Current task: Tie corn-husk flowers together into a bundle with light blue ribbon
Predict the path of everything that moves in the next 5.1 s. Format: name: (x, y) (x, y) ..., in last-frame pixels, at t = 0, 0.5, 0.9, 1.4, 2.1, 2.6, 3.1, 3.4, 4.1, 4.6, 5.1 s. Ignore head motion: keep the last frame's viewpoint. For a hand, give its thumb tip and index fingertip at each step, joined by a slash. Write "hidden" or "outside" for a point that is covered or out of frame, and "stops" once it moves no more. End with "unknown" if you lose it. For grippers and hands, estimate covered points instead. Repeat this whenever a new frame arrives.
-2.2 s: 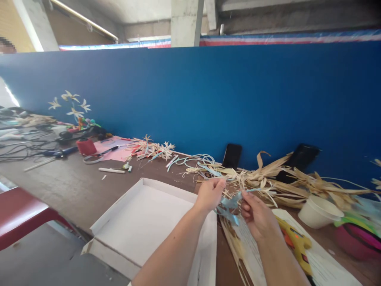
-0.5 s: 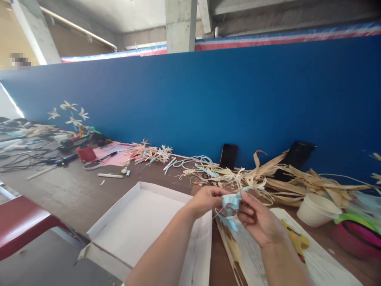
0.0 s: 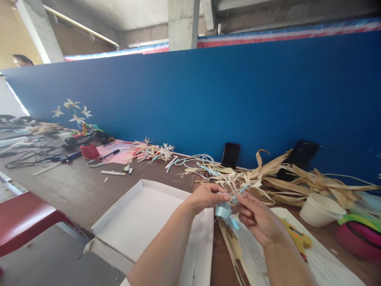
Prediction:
left hand: (232, 198)/(229, 197) (230, 195)/(226, 195) (230, 194)/(226, 194) (229, 194)/(230, 194) stops
right hand: (238, 195)/(241, 196) (237, 197)/(238, 197) (235, 197)/(238, 200) (236, 195)/(238, 199) (232, 195)/(232, 196) (234, 193)/(231, 196) (233, 195)/(232, 195) (232, 195)/(232, 196) (230, 197)/(231, 198) (229, 200)/(229, 195) (231, 199)/(233, 195)

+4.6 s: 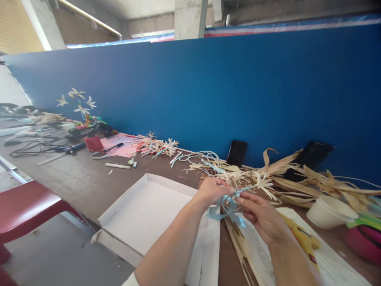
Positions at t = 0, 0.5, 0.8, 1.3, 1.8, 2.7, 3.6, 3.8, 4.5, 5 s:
left hand: (235, 190)/(231, 191) (236, 191)/(234, 191) (233, 190)/(229, 190) (231, 188)/(228, 189) (229, 188)/(229, 189) (229, 190)/(230, 191) (233, 190)/(231, 191) (233, 191)/(231, 190) (230, 190)/(231, 187) (226, 179)/(228, 178)
right hand: (238, 198)/(237, 193) (241, 197)/(241, 193) (241, 197)/(242, 193) (241, 197)/(243, 194) (240, 197)/(241, 192) (246, 187)/(242, 191) (241, 191)/(245, 196) (240, 192)/(245, 197) (242, 189)/(246, 196) (246, 187)/(249, 194)

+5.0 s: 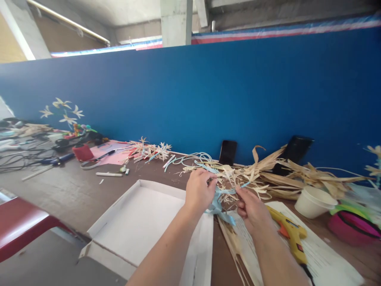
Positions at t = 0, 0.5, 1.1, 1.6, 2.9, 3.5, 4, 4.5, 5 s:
corn-husk flower bundle with light blue ribbon: (233, 189) (247, 189) (261, 180) (259, 160) (243, 172) (242, 178) (238, 177) stops
left hand: (217, 179)/(218, 177) (214, 215)/(214, 197) (209, 189)/(208, 171) (218, 167)/(217, 169) (239, 174)/(239, 184) (239, 181)/(239, 180) (234, 178)/(234, 180) (230, 178)/(231, 178) (230, 177)/(230, 176)
right hand: (236, 185)/(240, 191) (252, 185)/(255, 191) (264, 177)/(266, 184) (259, 158)/(262, 163) (247, 171)/(246, 176) (245, 174)/(245, 178) (241, 175)/(239, 178) (238, 176)/(235, 180) (238, 176)/(235, 181)

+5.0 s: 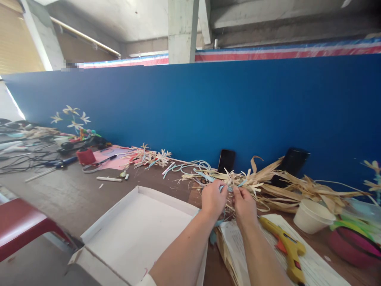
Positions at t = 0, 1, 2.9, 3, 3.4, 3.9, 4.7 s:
corn-husk flower bundle with light blue ribbon: (231, 186) (229, 184) (231, 185) (232, 185) (246, 186) (235, 185) (227, 183)
left hand: (226, 187)/(226, 186) (224, 186)/(224, 187) (229, 191)/(225, 191) (230, 191)/(226, 190) (216, 193)/(213, 192) (200, 174)/(201, 176) (224, 187)/(223, 186)
right hand: (234, 186)/(231, 191) (229, 185)/(230, 188) (234, 188)/(236, 188) (235, 187)/(237, 187) (249, 188)/(248, 189) (240, 185)/(240, 187) (232, 187)/(231, 184)

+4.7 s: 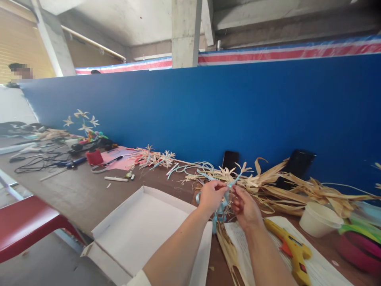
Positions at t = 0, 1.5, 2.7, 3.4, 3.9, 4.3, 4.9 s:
right hand: (236, 188)/(234, 185) (234, 191)/(236, 187) (232, 189)/(233, 187) (230, 190)/(230, 188) stops

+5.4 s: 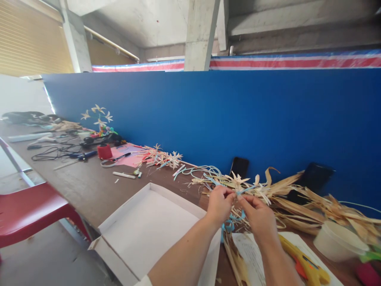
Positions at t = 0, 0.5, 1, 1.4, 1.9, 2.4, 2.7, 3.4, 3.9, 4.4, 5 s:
left hand: (234, 194)/(235, 195) (232, 194)/(235, 197) (235, 196)/(242, 197) (233, 196)/(239, 197) (233, 198)/(242, 198) (236, 196)/(237, 205) (236, 194)/(237, 201) (232, 198)/(237, 195) (236, 201)/(241, 201) (236, 200)/(233, 196) (230, 194)/(232, 188)
right hand: (238, 197)/(239, 197) (239, 196)/(239, 195) (242, 196)/(241, 196) (240, 197)/(239, 195) (243, 203)/(238, 195) (244, 203)/(237, 196) (244, 203)/(237, 195) (240, 196)/(239, 197) (241, 197)/(240, 194) (244, 195)/(243, 192) (239, 195)/(239, 189)

